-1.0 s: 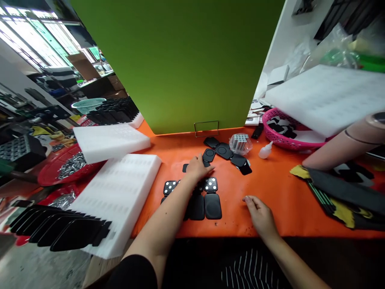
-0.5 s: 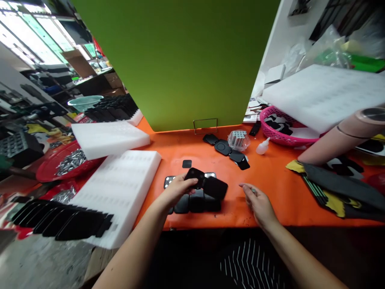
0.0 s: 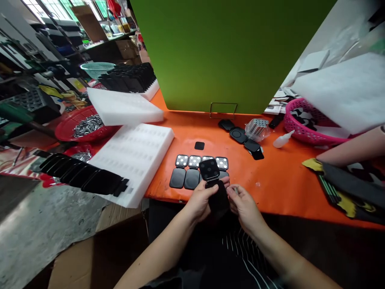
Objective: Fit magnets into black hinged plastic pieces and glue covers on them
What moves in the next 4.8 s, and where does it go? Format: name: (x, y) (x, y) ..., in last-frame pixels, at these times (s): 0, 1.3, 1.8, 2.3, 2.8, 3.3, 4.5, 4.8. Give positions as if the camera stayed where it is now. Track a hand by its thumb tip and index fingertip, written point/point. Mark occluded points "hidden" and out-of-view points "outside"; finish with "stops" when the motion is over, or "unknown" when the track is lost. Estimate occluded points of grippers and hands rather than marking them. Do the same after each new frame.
black hinged plastic piece: (214, 185) (220, 187) (226, 188) (225, 197) (219, 195) (220, 196) (224, 208) (232, 209)
stick of small silver magnets: (234, 189) (222, 191) (226, 196) (229, 188) (232, 188) (227, 190) hidden hidden
left hand: (220, 187)/(220, 177) (224, 206)/(222, 177) (234, 203)/(231, 184) (227, 209)/(226, 182) (222, 195)/(226, 188) (222, 200)/(226, 190) (226, 211)/(230, 200) (235, 218)/(241, 206)
right hand: (231, 187)/(229, 192) (226, 195)/(222, 197) (223, 195)/(227, 204) (229, 191)/(229, 197) (235, 185)/(229, 193) (230, 191)/(226, 199) (233, 197)/(234, 211) (239, 197)/(241, 206)

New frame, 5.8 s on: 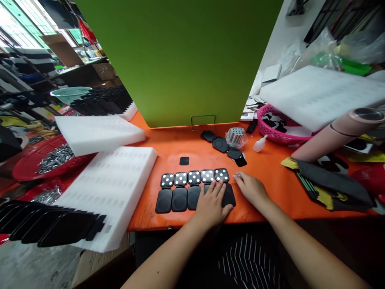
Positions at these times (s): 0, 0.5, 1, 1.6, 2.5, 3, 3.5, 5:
black hinged plastic piece: (227, 149) (227, 149) (226, 149) (224, 138) (206, 208) (210, 205) (209, 202) (216, 219)
stick of small silver magnets: (239, 177) (236, 157) hidden hidden (223, 187) (212, 201) (212, 204) (221, 207)
left hand: (234, 206)/(228, 184) (233, 206)/(227, 184) (229, 175)/(233, 164) (223, 142)/(223, 142) (215, 215)/(213, 197) (217, 224)/(210, 192) (216, 222)/(211, 191) (223, 230)/(220, 200)
right hand: (236, 176)/(235, 178) (234, 157)/(237, 156) (240, 160)/(240, 154) (245, 159)/(241, 157) (225, 190)/(221, 190) (211, 207)/(213, 204) (212, 206)/(211, 211) (215, 206)/(223, 217)

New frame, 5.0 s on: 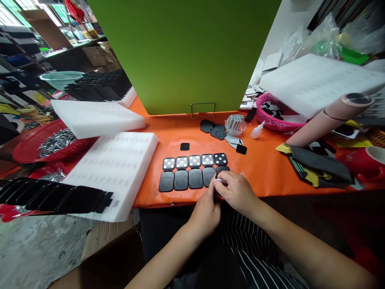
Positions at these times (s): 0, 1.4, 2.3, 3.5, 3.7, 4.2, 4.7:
black hinged plastic piece: (215, 191) (209, 189) (232, 192) (237, 167) stops
stick of small silver magnets: (220, 181) (228, 185) hidden hidden hidden hidden hidden
left hand: (221, 201)/(219, 177) (212, 186)/(215, 181) (234, 198)/(241, 184) (248, 187)/(243, 168) stops
right hand: (215, 180)/(222, 189) (226, 178)/(222, 188) (239, 180)/(245, 193) (245, 158)/(241, 154) (243, 156)/(239, 151) (246, 144)/(245, 143) (246, 148)/(245, 147)

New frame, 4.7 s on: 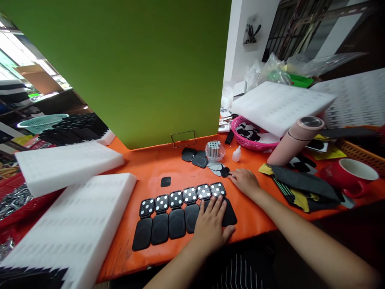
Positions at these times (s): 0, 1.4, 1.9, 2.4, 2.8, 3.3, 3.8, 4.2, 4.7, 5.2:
black hinged plastic piece: (194, 158) (190, 162) (190, 216) (181, 229) (191, 231) (187, 230) (190, 236) (188, 232) (191, 237) (195, 245)
stick of small silver magnets: hidden (248, 175) (220, 204) (199, 221) (193, 228) (186, 238) (189, 242) (190, 238) (192, 233) hidden
right hand: (229, 175)/(229, 174) (243, 174)/(243, 175) (206, 204)/(210, 208) (199, 227)/(197, 225) (189, 232)/(193, 235) (181, 242)/(188, 245) (185, 246)/(193, 249) (184, 240)/(193, 250) (193, 231)/(200, 242) (197, 245)/(198, 245)

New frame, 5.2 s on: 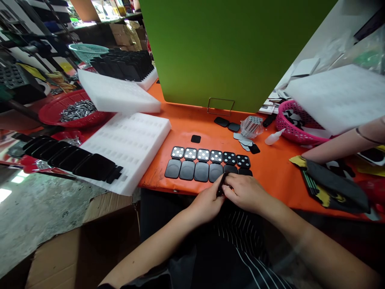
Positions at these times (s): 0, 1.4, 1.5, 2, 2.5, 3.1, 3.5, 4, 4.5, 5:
black hinged plastic piece: (221, 186) (224, 185) (224, 184) (223, 179) (222, 179) (223, 179) (217, 183) (224, 191) (213, 186) (219, 188)
left hand: (225, 195)/(226, 173) (227, 196)/(227, 172) (227, 195)/(229, 174) (227, 189)/(224, 170) (226, 192)/(222, 171) (228, 192)/(230, 182) (221, 184)/(222, 180) (220, 198)/(229, 182) (218, 186)/(220, 183) (219, 195)/(222, 178)

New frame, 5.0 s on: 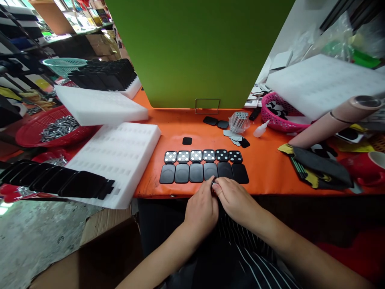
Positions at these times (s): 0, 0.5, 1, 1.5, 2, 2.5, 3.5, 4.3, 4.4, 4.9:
black hinged plastic piece: (213, 186) (210, 184) (211, 180) (221, 188) (225, 183) (222, 174) (253, 163) (249, 158) stops
black hinged plastic piece: (216, 123) (216, 123) (216, 123) (216, 123) (216, 123) (216, 123) (216, 123) (210, 115) (204, 122) (200, 174)
left hand: (214, 193)/(215, 176) (214, 187)/(215, 174) (213, 182)/(216, 174) (223, 197)/(231, 182) (227, 193)/(235, 179) (216, 164)/(220, 164) (262, 193)/(257, 172) (201, 166)/(203, 152) (198, 153)/(197, 136) (206, 170)/(207, 164)
right hand: (216, 184)/(216, 191) (215, 177)/(217, 187) (219, 177)/(219, 190) (223, 176)/(226, 185) (227, 173)/(230, 181) (234, 178)/(232, 182) (246, 137)/(246, 145) (217, 117)/(217, 121) (214, 121)/(215, 125) (226, 161)/(219, 151)

